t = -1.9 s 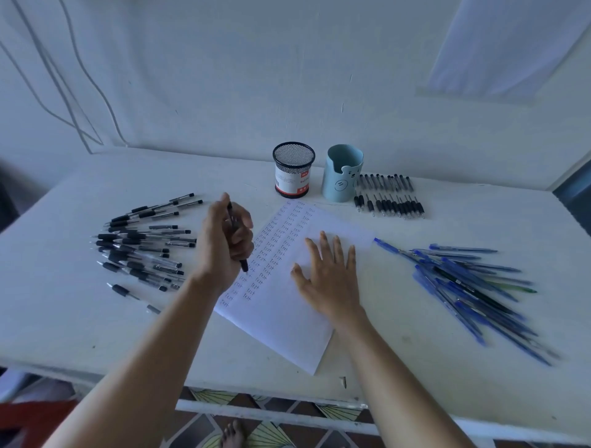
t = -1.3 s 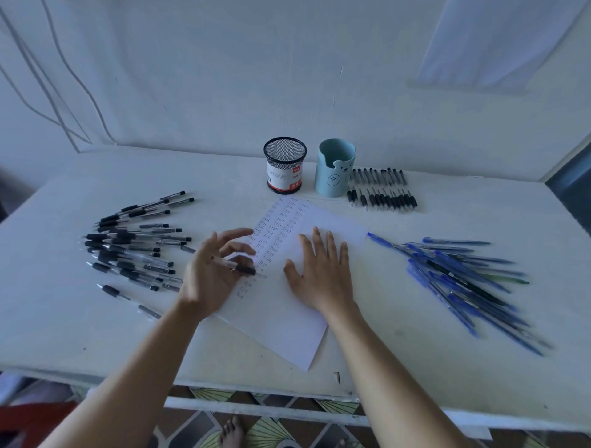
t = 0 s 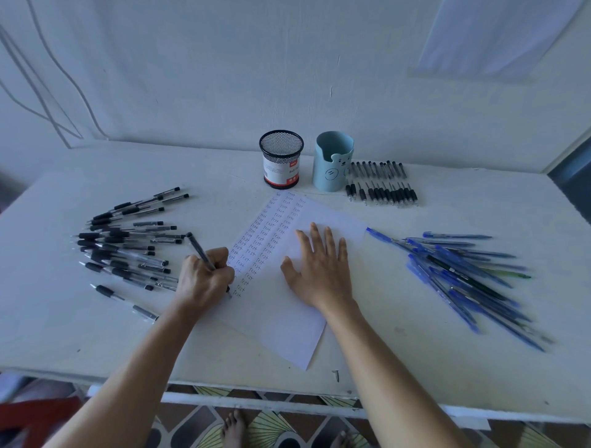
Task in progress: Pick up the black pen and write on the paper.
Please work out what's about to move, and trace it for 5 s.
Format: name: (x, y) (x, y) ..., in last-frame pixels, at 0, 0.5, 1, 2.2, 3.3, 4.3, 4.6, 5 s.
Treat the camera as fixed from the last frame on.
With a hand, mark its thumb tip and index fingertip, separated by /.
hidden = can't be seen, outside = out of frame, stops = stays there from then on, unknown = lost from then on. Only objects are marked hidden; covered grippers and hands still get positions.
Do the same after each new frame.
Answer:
black pen with clear barrel: (209, 264) (211, 265) (210, 266) (221, 252) (309, 247) (408, 184) (421, 176) (412, 177)
left hand: (225, 278)/(211, 275) (226, 280)/(214, 276) (230, 281)/(213, 275) (231, 231)/(241, 253) (285, 218)/(282, 200) (287, 222)/(282, 204) stops
right hand: (288, 257)/(301, 228) (288, 256)/(302, 228) (288, 256)/(301, 227) (289, 255)/(301, 228) (302, 246)/(313, 236) (407, 198)/(407, 189) (426, 188)/(424, 181) (417, 180)/(412, 179)

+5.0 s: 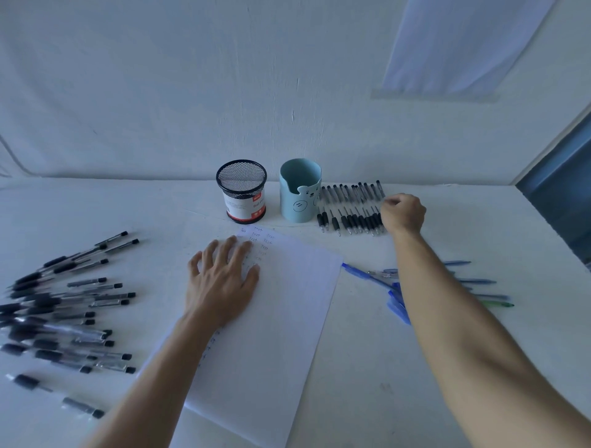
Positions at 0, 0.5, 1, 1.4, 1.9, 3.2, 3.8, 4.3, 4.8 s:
black pen with clear barrel: (385, 201) (392, 207) (401, 212) stops
black pen with clear barrel: hidden hidden hidden hidden hidden (167, 343) (124, 343) (132, 344) (141, 339)
left hand: (254, 266)/(247, 244) (254, 267)/(247, 244) (247, 266)/(242, 248) (189, 282)/(201, 266) (124, 298)/(127, 291) (156, 295)/(170, 270) (175, 322)/(166, 328) (163, 354)/(145, 360) (163, 352)/(148, 348)
right hand: (391, 204)/(385, 202) (378, 209)/(390, 203) (274, 281)/(274, 265) (255, 298)/(259, 270) (257, 301)/(259, 269) (252, 311)/(271, 273) stops

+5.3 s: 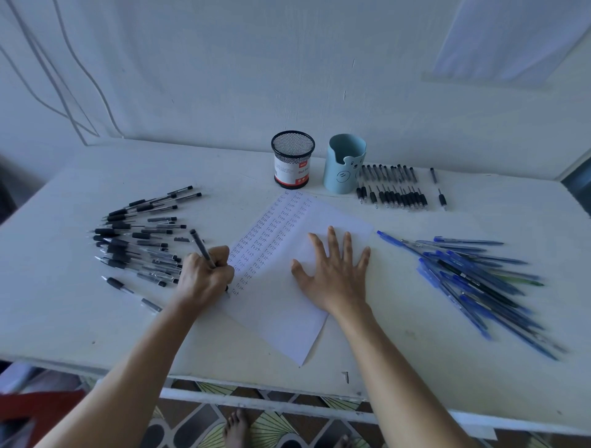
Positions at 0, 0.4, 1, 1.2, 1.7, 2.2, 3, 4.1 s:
black pen with clear barrel: (210, 261) (211, 264) (213, 265) (215, 264) (220, 255) (242, 263) (310, 248) (393, 185)
left hand: (224, 279)/(211, 274) (226, 277)/(214, 274) (228, 279)/(217, 277) (228, 278)/(218, 275) (219, 228)/(235, 242) (257, 246)/(246, 262) (287, 219)/(289, 206) (288, 225)/(284, 211)
right hand: (296, 259)/(314, 230) (297, 259)/(314, 230) (297, 259)/(314, 230) (296, 259)/(315, 230) (296, 259)/(315, 230) (309, 255)/(315, 230) (315, 242)/(325, 238) (397, 188)/(392, 197)

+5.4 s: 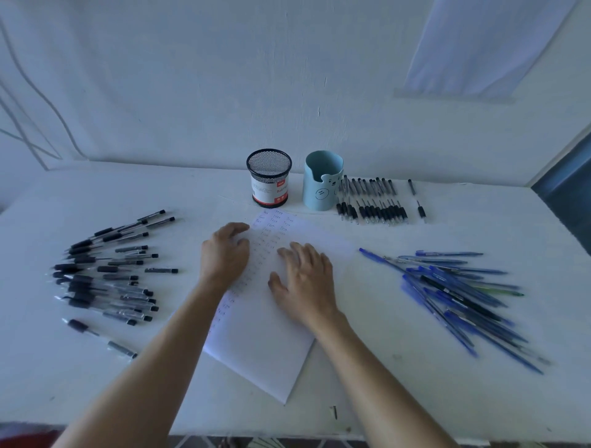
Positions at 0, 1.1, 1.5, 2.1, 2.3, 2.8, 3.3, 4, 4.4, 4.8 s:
black pen with clear barrel: hidden (186, 269) (186, 295) (179, 302) (165, 305) (172, 303) (174, 306) (179, 305) (174, 302) (205, 293)
left hand: (238, 241)/(246, 226) (165, 228)/(201, 251) (204, 261)/(208, 260) (218, 302)/(208, 303) (196, 315)/(178, 318) (191, 319)/(176, 317) (193, 318)/(176, 316) (196, 321)/(182, 319) (199, 310)/(196, 306) (214, 269)/(214, 283)
right hand: (274, 274)/(282, 255) (272, 283)/(283, 249) (272, 292)/(287, 254) stops

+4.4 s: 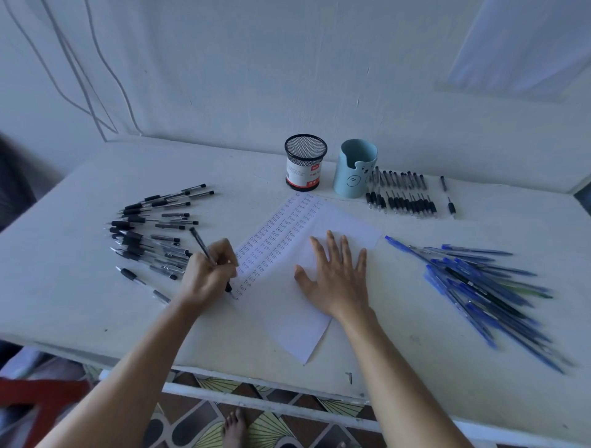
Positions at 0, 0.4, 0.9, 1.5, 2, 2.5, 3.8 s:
black pen with clear barrel: (212, 261) (238, 258) (299, 253) (314, 254) (359, 232) (388, 188) hidden
left hand: (233, 272)/(231, 268) (249, 238)/(247, 250) (311, 245)/(300, 243) (292, 220)/(289, 202) (292, 220)/(289, 203) (292, 221)/(289, 203) (212, 204)/(206, 182)
right hand: (299, 264)/(316, 233) (299, 264)/(316, 233) (333, 247)/(327, 230) (315, 241)/(335, 240) (359, 222)/(363, 227) (395, 185)/(392, 194) (296, 248)/(303, 229)

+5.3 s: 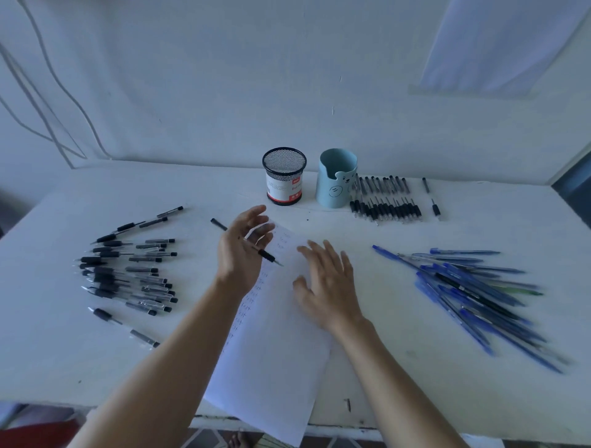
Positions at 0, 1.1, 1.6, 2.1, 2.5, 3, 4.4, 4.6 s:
black pen with clear barrel: (246, 242) (272, 209) (276, 210) (279, 212) (280, 211) (280, 211) (312, 254) (312, 254)
left hand: (250, 218)/(265, 210) (281, 224)/(274, 221) (279, 225)/(278, 220) (282, 226)/(279, 220) (285, 226)/(279, 222) (285, 225)/(280, 222) (284, 228)/(280, 218) (283, 234)/(277, 218)
right hand: (300, 276)/(300, 247) (298, 273)/(304, 242) (298, 273)/(305, 241) (298, 273)/(304, 244) (310, 265)/(312, 237) (310, 264)/(312, 238) (320, 249)/(326, 245) (305, 254)/(320, 253)

